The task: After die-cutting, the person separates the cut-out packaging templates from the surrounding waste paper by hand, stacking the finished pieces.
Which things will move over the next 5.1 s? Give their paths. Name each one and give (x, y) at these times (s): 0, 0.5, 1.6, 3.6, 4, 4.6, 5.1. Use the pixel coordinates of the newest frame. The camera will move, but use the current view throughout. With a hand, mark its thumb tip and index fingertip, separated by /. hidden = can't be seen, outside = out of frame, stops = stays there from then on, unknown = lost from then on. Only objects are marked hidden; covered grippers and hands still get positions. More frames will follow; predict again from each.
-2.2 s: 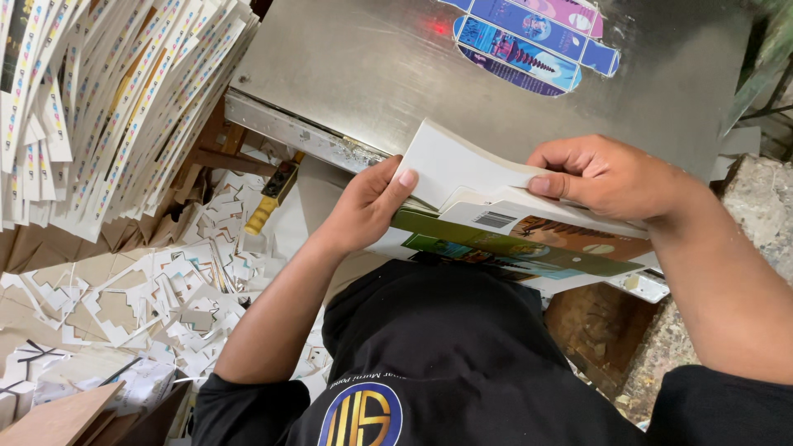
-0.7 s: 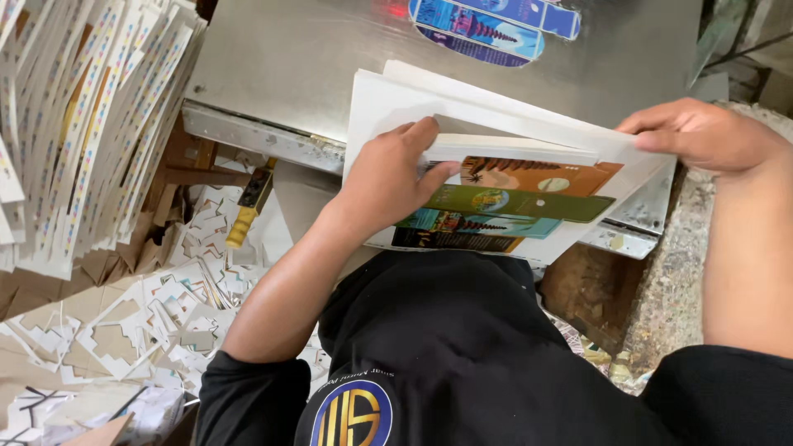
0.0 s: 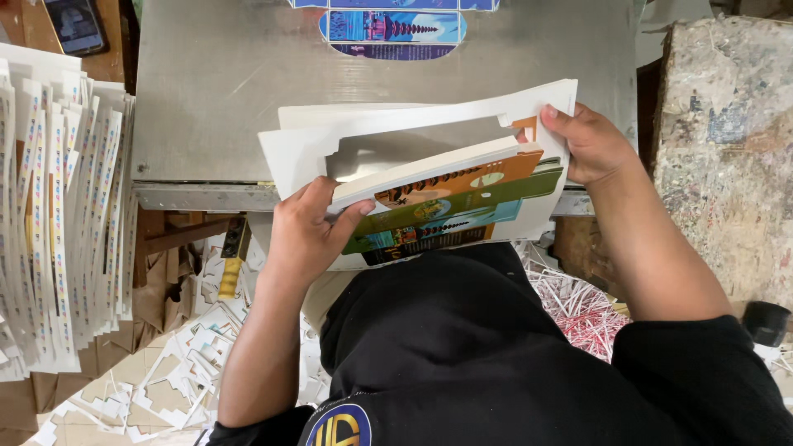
first stack of green and orange carton templates: (446, 208) (412, 214) (91, 246) (741, 209) stops
first bunch of white paper borders: (421, 115) (376, 114) (416, 136) (177, 272) outside hidden hidden
left hand: (368, 211)/(339, 207) (317, 243)/(293, 241) (15, 415)/outside (105, 416)/(75, 397) outside outside outside
right hand: (544, 117)/(529, 125) (507, 124)/(488, 138) (496, 146)/(495, 139) (638, 67)/(634, 50) (367, 134)/(359, 115) (424, 166)/(416, 151) (421, 166)/(416, 152)

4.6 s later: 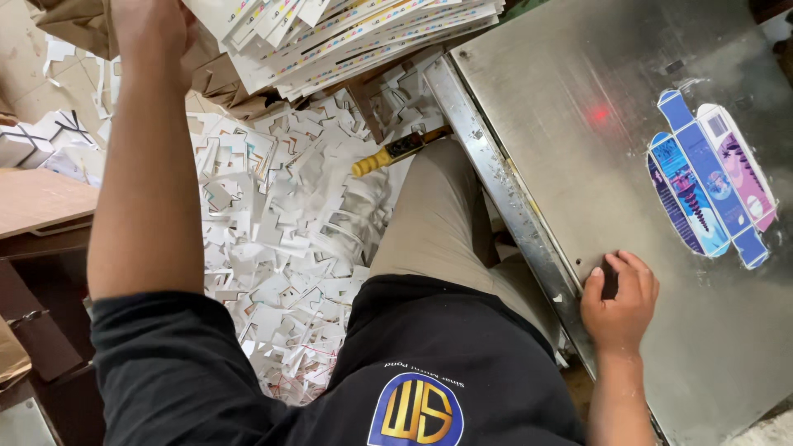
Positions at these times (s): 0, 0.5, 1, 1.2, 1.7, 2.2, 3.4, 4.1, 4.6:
second stack of green and orange carton templates: hidden outside outside outside outside (326, 29) (730, 257) (728, 267) (735, 272)
second bunch of white paper borders: hidden hidden (263, 3) (289, 11) (347, 34) (366, 133) (764, 207) (792, 237) (789, 231)
left hand: (175, 7)/(166, 0) outside outside outside (320, 25)/(323, 23) (315, 133)/(340, 111) (579, 183)/(563, 161) (624, 176)/(631, 157) (617, 211)/(616, 194)
right hand: (602, 281)/(609, 266) (601, 279)/(609, 267) (600, 279)/(608, 265) (599, 278)/(607, 265) (600, 277)/(608, 264) (571, 230)/(569, 217) outside outside outside

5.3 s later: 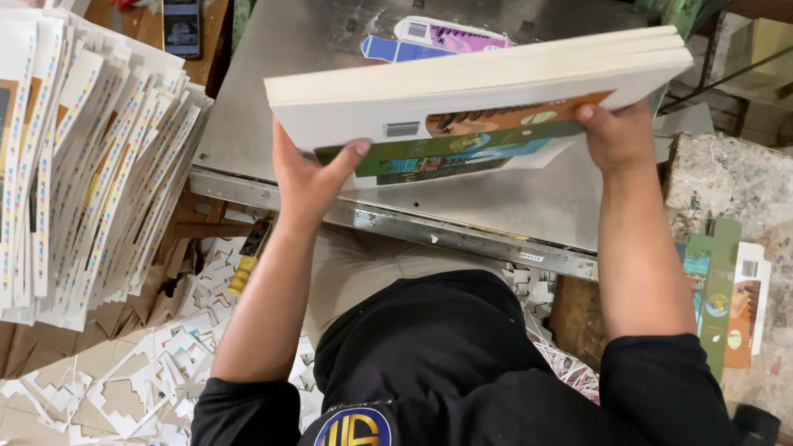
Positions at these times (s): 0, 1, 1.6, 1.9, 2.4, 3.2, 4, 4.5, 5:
second stack of green and orange carton templates: (468, 141) (482, 158) (495, 282) (487, 275) (517, 269) (512, 268) (521, 262) (510, 252) (528, 257)
second bunch of white paper borders: (471, 84) (495, 97) (484, 247) (425, 223) (468, 212) (451, 219) (462, 183) (510, 176) (513, 167)
left hand: (361, 146)/(312, 101) (352, 156)/(335, 141) (369, 242)/(363, 242) (349, 221)/(351, 220) (409, 216)/(404, 236) (404, 227)/(417, 236) (466, 245)/(438, 197) (484, 228)/(463, 197) (511, 270)/(491, 228)
right hand: (590, 113)/(609, 58) (594, 165)/(597, 135) (642, 303)/(600, 257) (511, 267)/(554, 258) (515, 231)/(514, 233) (498, 225)/(494, 240) (481, 201)/(481, 212) (609, 207)/(601, 214) (600, 199)/(593, 214)

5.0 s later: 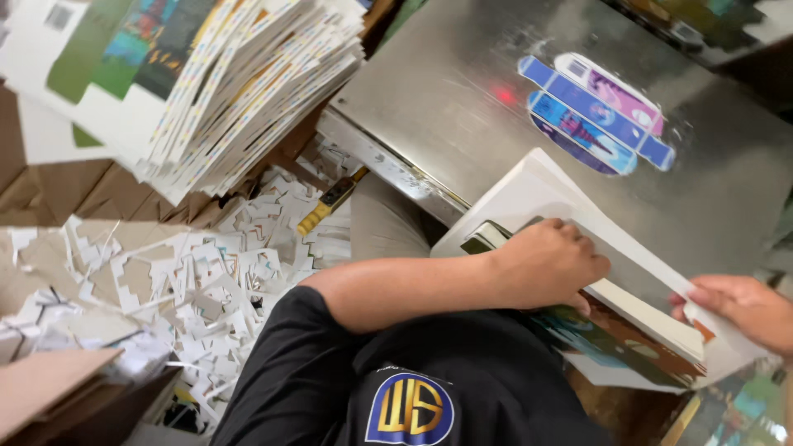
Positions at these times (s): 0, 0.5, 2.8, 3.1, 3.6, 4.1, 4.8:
second stack of green and orange carton templates: (595, 320) (624, 289) outside (682, 178) (743, 273) (714, 320) outside
second bunch of white paper borders: (607, 229) (604, 227) outside outside hidden hidden hidden
left hand: (587, 325)/(584, 276) (573, 273)/(540, 230) (638, 137)/(574, 79) (626, 194)/(605, 131) (666, 265)/(645, 190) (777, 232)/outside (524, 189)/(520, 159)
right hand: (689, 296)/(671, 307) (686, 319)/(665, 293) outside outside (646, 366)/(663, 315) (679, 393)/(665, 366) (754, 393)/(701, 390)

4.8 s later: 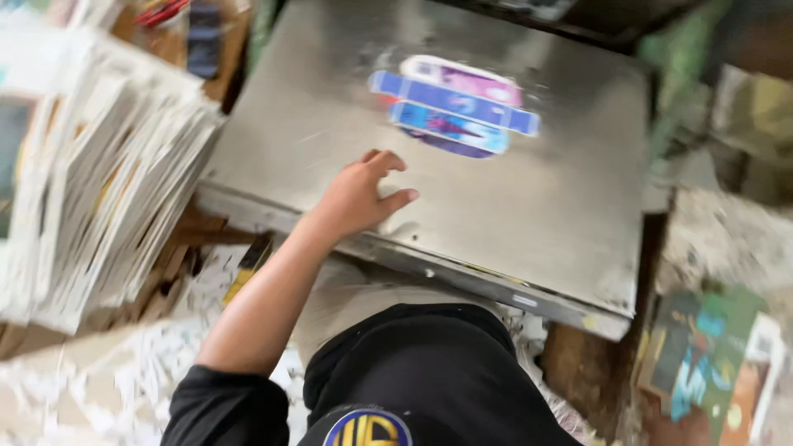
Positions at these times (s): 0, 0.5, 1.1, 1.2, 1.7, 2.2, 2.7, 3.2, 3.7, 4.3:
stack of printed die-cut sheets with white borders: (25, 161) (25, 161) (13, 163) (5, 166) (85, 155) (363, 229) (519, 168) (517, 200) (508, 207) (500, 198)
left hand: (412, 204)/(403, 175) outside outside outside (102, 257)/(109, 227) (258, 343)/(276, 308) (369, 209)/(377, 167) (400, 218)/(352, 133) (381, 188)/(362, 136) (385, 179)/(369, 143)
right hand: (698, 331)/(657, 339) (678, 253)/(689, 245) (506, 260)/(513, 244) (505, 261)/(512, 244) (503, 262)/(510, 250) (560, 181)/(476, 200) (664, 207)/(692, 162) (638, 255)/(683, 189) (653, 237)/(683, 182) (630, 213)/(641, 178)

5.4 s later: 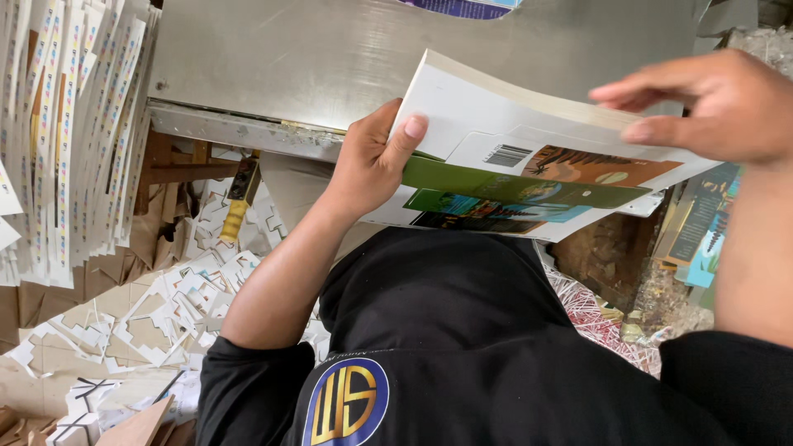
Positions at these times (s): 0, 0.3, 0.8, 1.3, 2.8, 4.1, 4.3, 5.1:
stack of printed die-cut sheets with white borders: (533, 183) (509, 179) (508, 187) (509, 192) (520, 151) (463, 142) (455, 140) (443, 148)
left hand: (418, 124)/(395, 153) (399, 103)/(425, 134) (399, 110)/(411, 145) (398, 118)/(431, 142) (428, 125)/(411, 122) (354, 118)/(334, 128) (341, 112)/(327, 122) (335, 169)/(323, 177)
right hand: (632, 139)/(604, 106) (519, 106)/(523, 120) (513, 121)/(525, 138) (511, 138)/(492, 148) (613, 87)/(608, 106) (621, 121)/(568, 115) (621, 125)/(571, 119) (536, 168)/(542, 153)

